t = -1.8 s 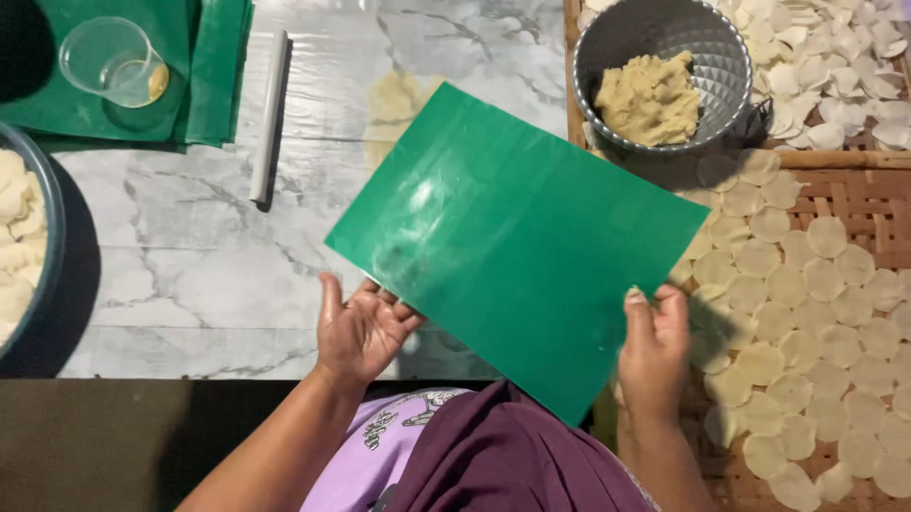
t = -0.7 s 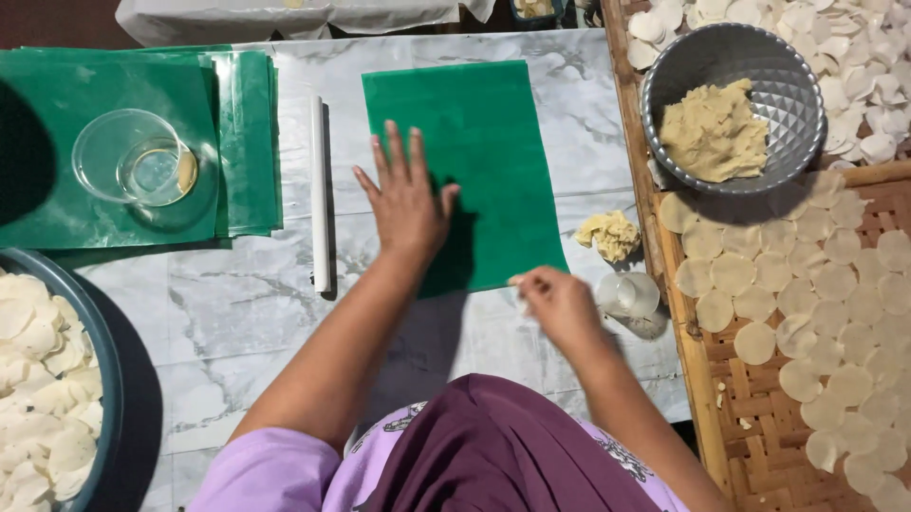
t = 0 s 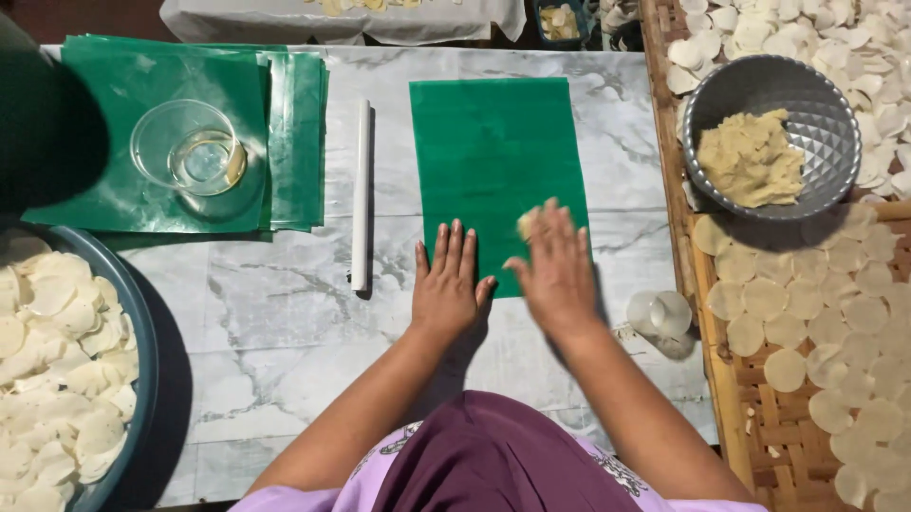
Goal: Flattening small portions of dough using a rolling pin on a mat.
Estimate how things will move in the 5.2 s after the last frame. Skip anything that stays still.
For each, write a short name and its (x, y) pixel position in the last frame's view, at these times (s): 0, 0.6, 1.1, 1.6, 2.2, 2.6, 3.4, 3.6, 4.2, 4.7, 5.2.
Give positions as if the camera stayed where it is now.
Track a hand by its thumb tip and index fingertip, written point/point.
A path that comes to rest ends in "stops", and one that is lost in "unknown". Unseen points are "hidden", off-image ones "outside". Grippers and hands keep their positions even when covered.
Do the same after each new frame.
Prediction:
small portion of yellow dough: (541, 225) hidden hidden (523, 242) (504, 187) stops
white rolling pin: (360, 195) (360, 195) (360, 195) (360, 195) (360, 195) (360, 195) (360, 195) (360, 195) (365, 202) (502, 205) (496, 166)
left hand: (494, 281)/(473, 233) (494, 283)/(475, 238) (495, 283)/(476, 238) (496, 280)/(478, 234) (477, 268)/(470, 233) (526, 178)/(533, 143) (506, 309)/(494, 248) (503, 307)/(495, 248) (390, 248)/(351, 220) (444, 223)/(448, 207) (452, 176)/(459, 157)
right hand: (507, 261)/(532, 215) (474, 120)/(514, 78) (485, 126)/(509, 88) (527, 257)/(515, 218) (574, 269)/(595, 245) (642, 334)/(648, 333) (578, 297)/(591, 275) (580, 291)/(589, 275) (582, 302)/(603, 267) (549, 222)/(532, 184) (522, 150)/(549, 163)

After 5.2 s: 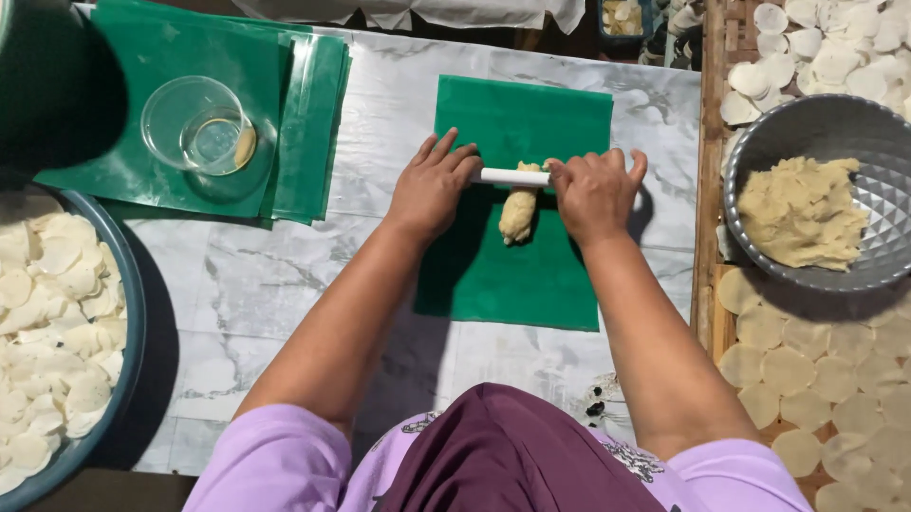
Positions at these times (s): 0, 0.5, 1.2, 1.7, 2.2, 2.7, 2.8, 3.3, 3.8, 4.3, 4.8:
white rolling pin: (515, 178) (529, 198) (523, 200) (523, 211) (521, 194) (520, 220) (518, 201) (519, 212) (576, 156) (536, 215) (523, 209)
left hand: (466, 182)/(477, 163) (488, 175)/(484, 144) (490, 163)/(478, 124) (487, 181)/(473, 141) (483, 136)/(470, 92) (482, 204)/(475, 164) (482, 165)/(475, 126) (488, 183)/(478, 146) (528, 256)/(527, 233) (459, 185)/(443, 140) (485, 181)/(470, 143)
right hand: (545, 164)/(574, 181) (569, 176)/(581, 202) (552, 177)/(589, 146) (565, 178)/(572, 199) (557, 135)/(597, 100) (541, 212)/(582, 174) (544, 172)/(582, 134) (545, 191)/(567, 156) (611, 226)/(624, 196) (590, 247)/(583, 218) (550, 202)/(582, 166)

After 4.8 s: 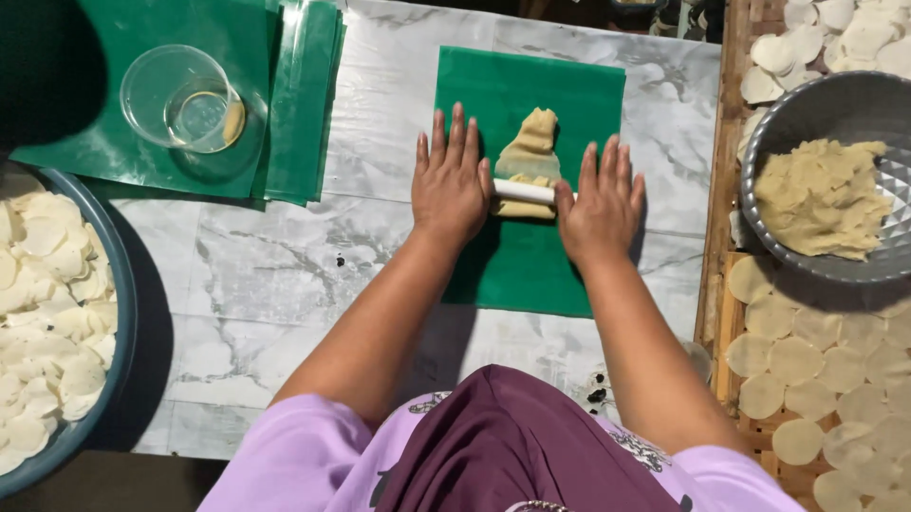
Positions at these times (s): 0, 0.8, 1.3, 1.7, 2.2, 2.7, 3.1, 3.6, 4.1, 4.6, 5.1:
white rolling pin: (528, 192) (530, 181) (524, 199) (521, 193) (512, 239) (511, 223) (511, 234) (515, 229) (509, 253) (514, 210) (511, 252)
left hand: (489, 162)/(473, 120) (488, 135)/(474, 83) (484, 162)/(470, 121) (479, 156)/(468, 111) (456, 237)/(467, 222) (474, 199)/(461, 159) (475, 236)/(463, 193) (481, 234)/(482, 190) (469, 255)/(477, 226) (478, 153)/(468, 108) (478, 247)/(475, 203)
right hand: (557, 185)/(591, 147) (564, 142)/(596, 106) (555, 177)/(587, 137) (552, 165)/(582, 123) (574, 255)/(565, 229) (544, 207)/(570, 165) (542, 255)/(578, 208) (547, 235)/(570, 192) (551, 269)/(557, 237) (551, 165)/(581, 122) (549, 253)/(571, 212)

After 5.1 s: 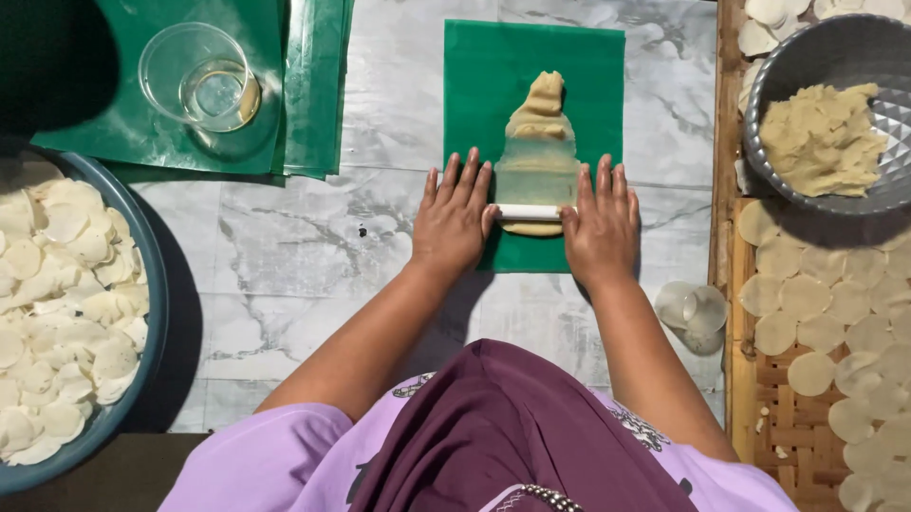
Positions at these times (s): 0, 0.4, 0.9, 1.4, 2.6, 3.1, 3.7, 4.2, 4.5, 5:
white rolling pin: (527, 212) (528, 229) (527, 204) (524, 235) (527, 146) (533, 190) (531, 247) (527, 232) (529, 252) (528, 203)
left hand: (495, 208)/(489, 165) (480, 224)/(490, 209) (486, 164)/(474, 129) (482, 224)/(472, 183) (486, 107)/(474, 64) (489, 120)/(471, 73) (485, 259)/(477, 216) (491, 225)/(481, 185) (485, 264)/(476, 223) (481, 189)/(462, 146)
right hand: (565, 209)/(584, 168) (578, 245)/(583, 205) (562, 177)/(578, 142) (563, 230)/(591, 190) (557, 111)/(587, 67) (589, 123)/(614, 84) (568, 268)/(595, 223) (568, 229)/(584, 188) (559, 278)/(595, 232) (568, 209)/(598, 165)

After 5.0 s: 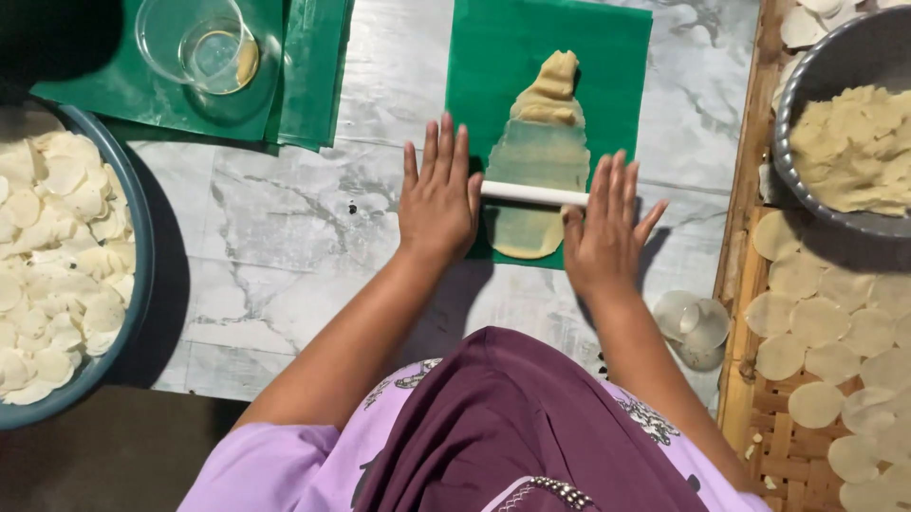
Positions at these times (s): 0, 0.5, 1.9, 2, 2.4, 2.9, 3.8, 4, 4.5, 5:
white rolling pin: (527, 193) (532, 149) (545, 119) (544, 116) (537, 134) (526, 157) (527, 138) (520, 175) (534, 126) (531, 148)
left hand: (480, 175)/(463, 127) (509, 109)/(497, 84) (513, 82)/(503, 37) (514, 69)/(496, 22) (507, 110)/(501, 66) (494, 166)/(486, 119) (491, 88)/(476, 43) (483, 167)/(473, 120) (500, 73)/(490, 26) (492, 127)/(487, 83)
right hand: (568, 204)/(606, 159) (582, 92)/(602, 49) (592, 82)/(627, 43) (590, 68)/(626, 26) (578, 114)/(618, 78) (561, 182)/(601, 136) (571, 90)/(601, 44) (565, 172)/(585, 129) (588, 67)/(625, 26) (557, 160)/(567, 120)

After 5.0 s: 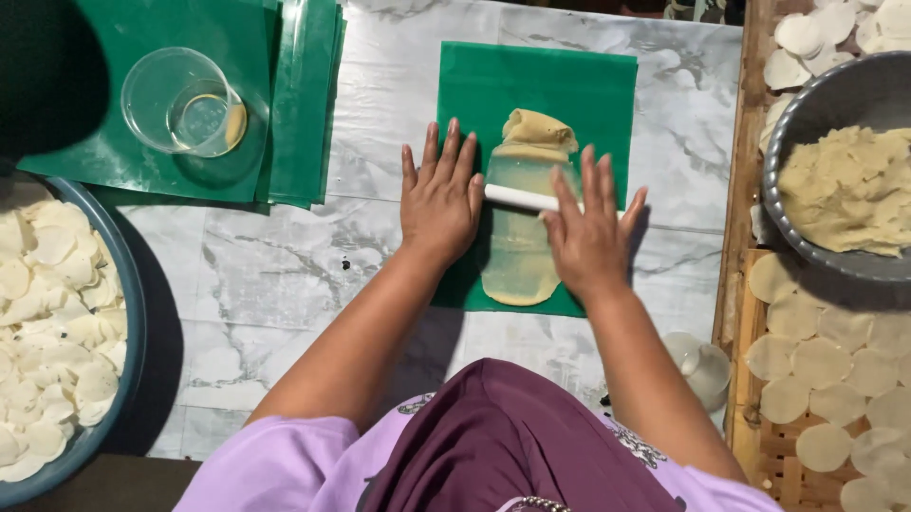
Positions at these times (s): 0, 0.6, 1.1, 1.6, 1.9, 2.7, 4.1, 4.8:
white rolling pin: (521, 198) (509, 250) (533, 161) (528, 171) (528, 153) (519, 165) (516, 199) (519, 150)
left hand: (480, 179)/(474, 135) (534, 167)/(534, 165) (489, 142)/(486, 104) (491, 155)/(481, 109) (485, 109)/(471, 67) (481, 125)/(461, 83) (478, 178)/(468, 133) (478, 76)/(456, 32)
right hand: (547, 211)/(555, 170) (555, 263)/(554, 248) (561, 177)/(579, 126) (565, 175)/(599, 132) (566, 108)/(596, 69) (551, 121)/(584, 81) (550, 201)/(583, 155) (547, 71)/(593, 25)

